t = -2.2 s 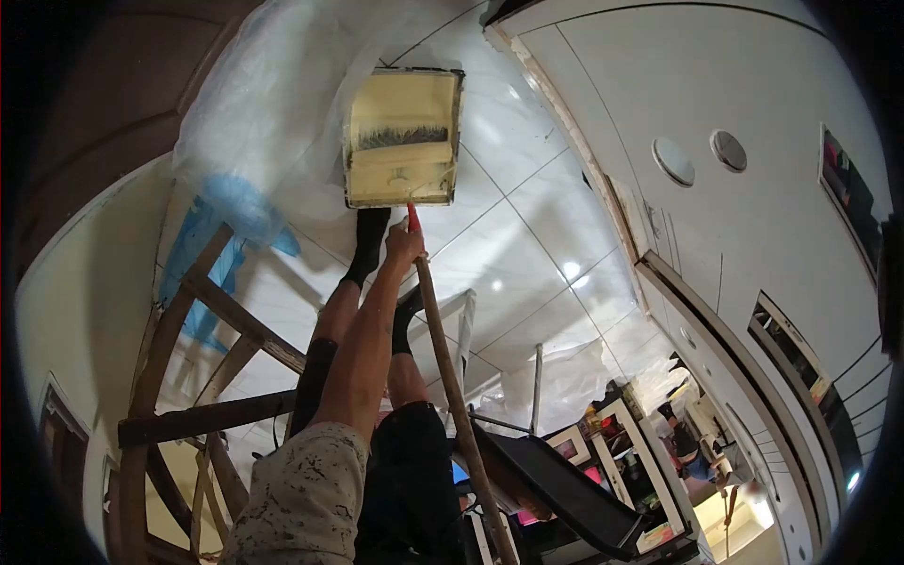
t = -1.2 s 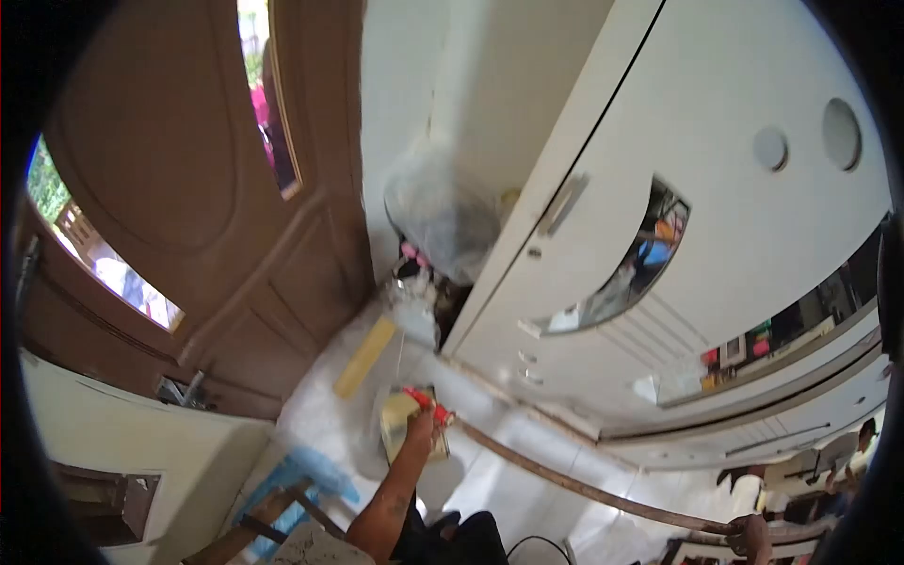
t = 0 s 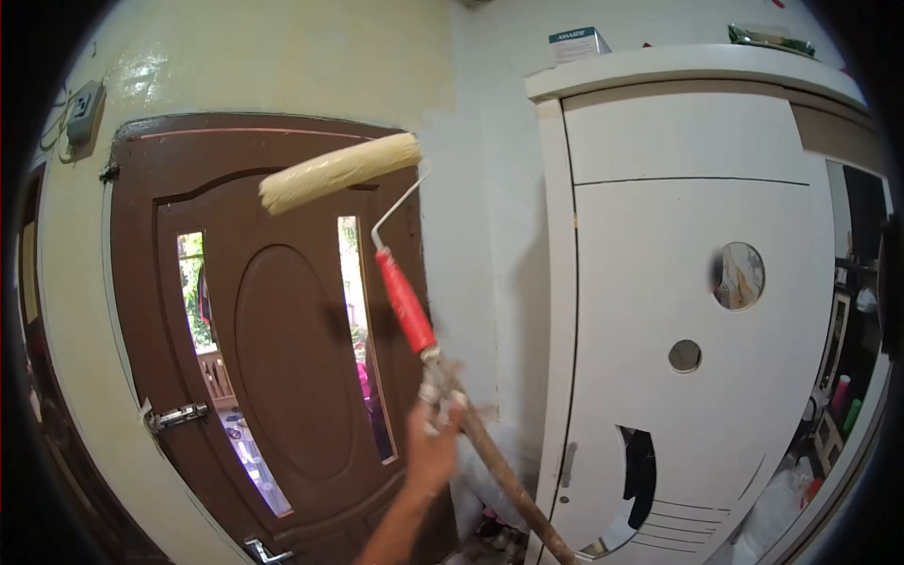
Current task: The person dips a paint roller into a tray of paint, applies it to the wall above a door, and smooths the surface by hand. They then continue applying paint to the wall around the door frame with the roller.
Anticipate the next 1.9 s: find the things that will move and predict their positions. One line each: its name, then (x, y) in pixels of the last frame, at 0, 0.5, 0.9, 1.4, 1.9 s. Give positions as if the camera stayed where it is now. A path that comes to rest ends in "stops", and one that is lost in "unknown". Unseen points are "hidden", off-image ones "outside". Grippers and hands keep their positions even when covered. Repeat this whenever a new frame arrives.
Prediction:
paint roller with red handle: (325, 248) (352, 65) (448, 37) (440, 73) (471, 86)
long wooden extension pole: (496, 499) (441, 372) (506, 348) (478, 282) (484, 252)

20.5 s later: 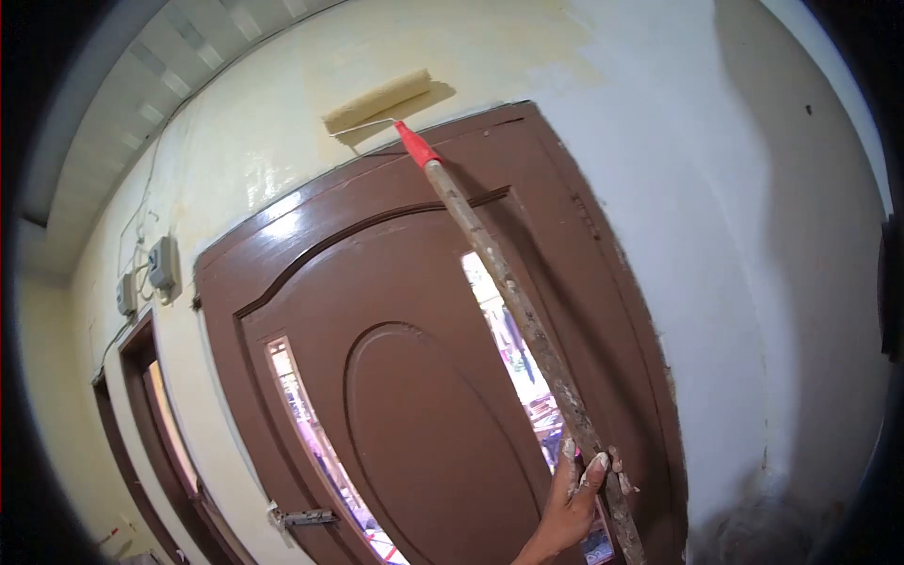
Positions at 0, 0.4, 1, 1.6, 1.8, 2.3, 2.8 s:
paint roller with red handle: hidden (446, 48) (569, 144) (637, 262) (661, 292) (715, 396) (742, 471)
long wooden extension pole: hidden (646, 336) (657, 446) (659, 564) outside outside outside

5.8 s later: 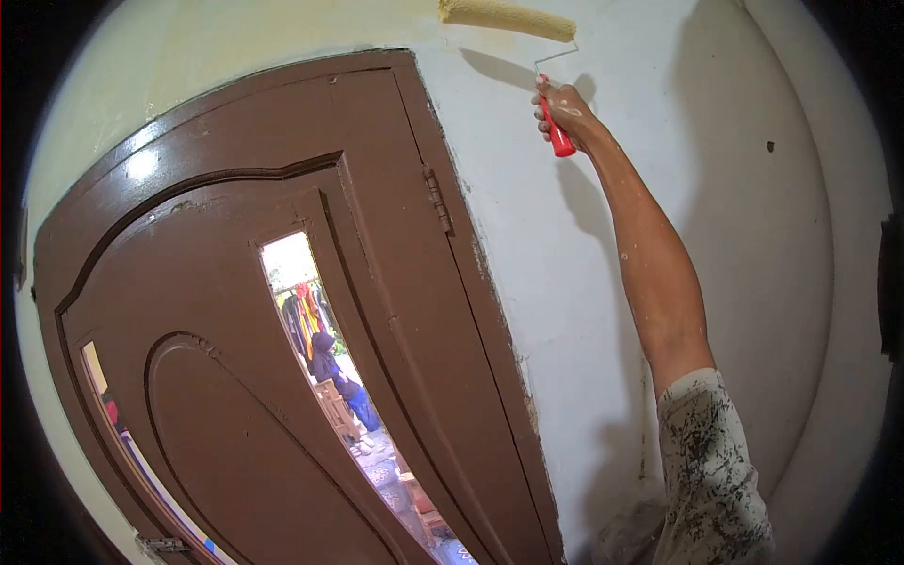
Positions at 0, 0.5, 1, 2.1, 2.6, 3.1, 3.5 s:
paint roller with red handle: hidden hidden (493, 78) (487, 73) (507, 135) (503, 152) (489, 153)

